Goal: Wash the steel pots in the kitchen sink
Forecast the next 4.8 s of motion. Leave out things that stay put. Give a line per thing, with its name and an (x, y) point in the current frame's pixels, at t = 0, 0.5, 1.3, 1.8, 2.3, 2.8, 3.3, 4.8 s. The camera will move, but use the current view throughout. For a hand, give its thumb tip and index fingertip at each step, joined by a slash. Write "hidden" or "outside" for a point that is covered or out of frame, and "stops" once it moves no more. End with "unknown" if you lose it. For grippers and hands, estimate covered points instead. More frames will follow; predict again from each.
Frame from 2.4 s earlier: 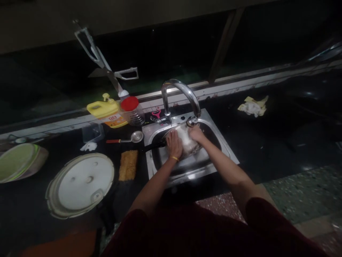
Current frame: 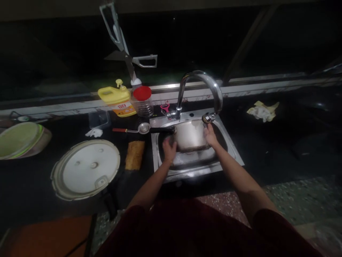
steel pressure cooker pot with black handle: (191, 136) (205, 138) (216, 137) (217, 138) (205, 136) (195, 135) (187, 136) (189, 135)
steel wool scrubber: hidden hidden (198, 127) (195, 131) (201, 134) (192, 136) (202, 128) (198, 134)
left hand: (175, 139)/(171, 135) (196, 125)/(193, 126) (190, 122)/(193, 122) (192, 123)/(195, 123) (187, 129)/(182, 130) unknown
right hand: (206, 128)/(207, 121) (218, 130)/(221, 124) (204, 124)/(198, 121) (200, 134)/(198, 128) (203, 140)/(202, 130) (195, 140)/(191, 134) (204, 132)/(202, 125) (199, 138)/(194, 131)

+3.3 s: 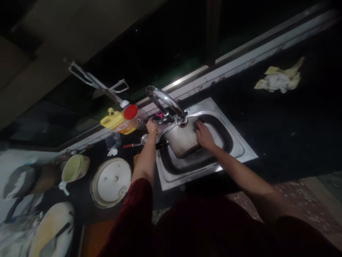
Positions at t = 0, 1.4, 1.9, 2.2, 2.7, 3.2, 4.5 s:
steel wool scrubber: (196, 126) (191, 134) hidden hidden hidden hidden (194, 127)
left hand: (154, 120)/(154, 117) (167, 132)/(168, 135) (170, 127)/(168, 133) unknown
right hand: (198, 130)/(196, 122) (193, 139)/(187, 133) (202, 129)/(197, 131) (189, 130)/(190, 122) (184, 128)/(184, 121) (202, 127)/(201, 123) (190, 134)/(191, 124)

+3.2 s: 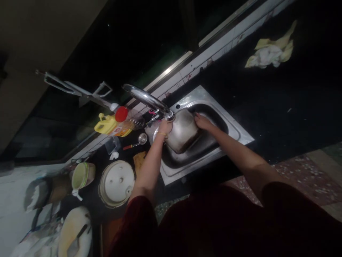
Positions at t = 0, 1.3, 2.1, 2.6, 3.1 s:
steel pressure cooker pot with black handle: (182, 131) (179, 136) (182, 138) (186, 138) (185, 136)
right hand: (194, 118)/(194, 114) (182, 127)/(183, 117) (183, 128)/(179, 120) (175, 123)/(184, 129) (204, 113)/(206, 123)

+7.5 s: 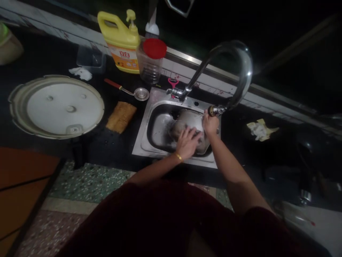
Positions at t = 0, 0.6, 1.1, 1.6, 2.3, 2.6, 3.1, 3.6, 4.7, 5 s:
steel pressure cooker pot with black handle: (192, 131) (195, 132) (192, 131) (193, 128) (196, 124) (192, 123) (191, 127) (200, 134) (192, 130) (190, 128)
steel wool scrubber: (194, 134) (191, 133) (188, 131) (183, 118) (189, 123) (193, 126) hidden hidden hidden (182, 128)
left hand: (191, 135)/(195, 127) (186, 127)/(188, 123) (185, 127)/(188, 123) (184, 123)/(188, 119) (189, 122)/(192, 115) (194, 137)/(200, 131) (184, 120)/(185, 110) (186, 115)/(187, 111) (189, 143)/(193, 134) (188, 142)/(194, 132)
right hand: (206, 115)/(206, 120) (204, 115)/(204, 119) (199, 111)/(199, 115) unknown

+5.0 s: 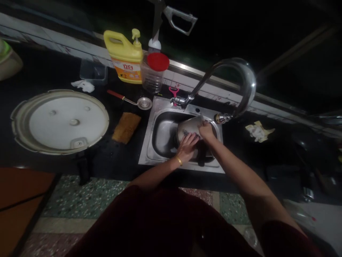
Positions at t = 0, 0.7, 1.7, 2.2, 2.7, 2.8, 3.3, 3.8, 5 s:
steel pressure cooker pot with black handle: (194, 134) (198, 139) (197, 140) (199, 140) (200, 140) (199, 140) (196, 139) (197, 138) (199, 139)
steel wool scrubber: (186, 135) hidden (185, 125) hidden hidden hidden hidden hidden (184, 129)
left hand: (194, 148)/(199, 139) (199, 141)/(204, 135) (187, 128)/(186, 129) (188, 126)/(187, 129) (190, 127)/(188, 132) (189, 125)/(187, 130) (176, 117)/(177, 121) (180, 113)/(180, 108) (189, 125)/(187, 125)
right hand: (198, 124)/(196, 122) (209, 123)/(207, 127) (211, 128)/(209, 130) (212, 128)/(211, 130) stops

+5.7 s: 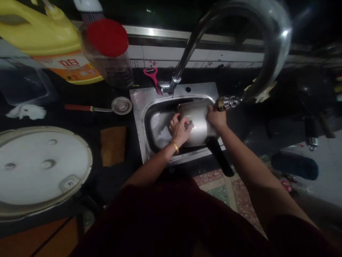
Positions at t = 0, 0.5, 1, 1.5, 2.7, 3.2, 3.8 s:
steel wool scrubber: (179, 119) (179, 105) (176, 108) (172, 118) (185, 115) (191, 131) (188, 122)
left hand: (191, 120)/(188, 119) (188, 113)/(182, 105) (181, 108)/(176, 104) (174, 115)/(174, 115) (188, 117)/(187, 118) (194, 122)/(190, 124) (190, 122)/(185, 120)

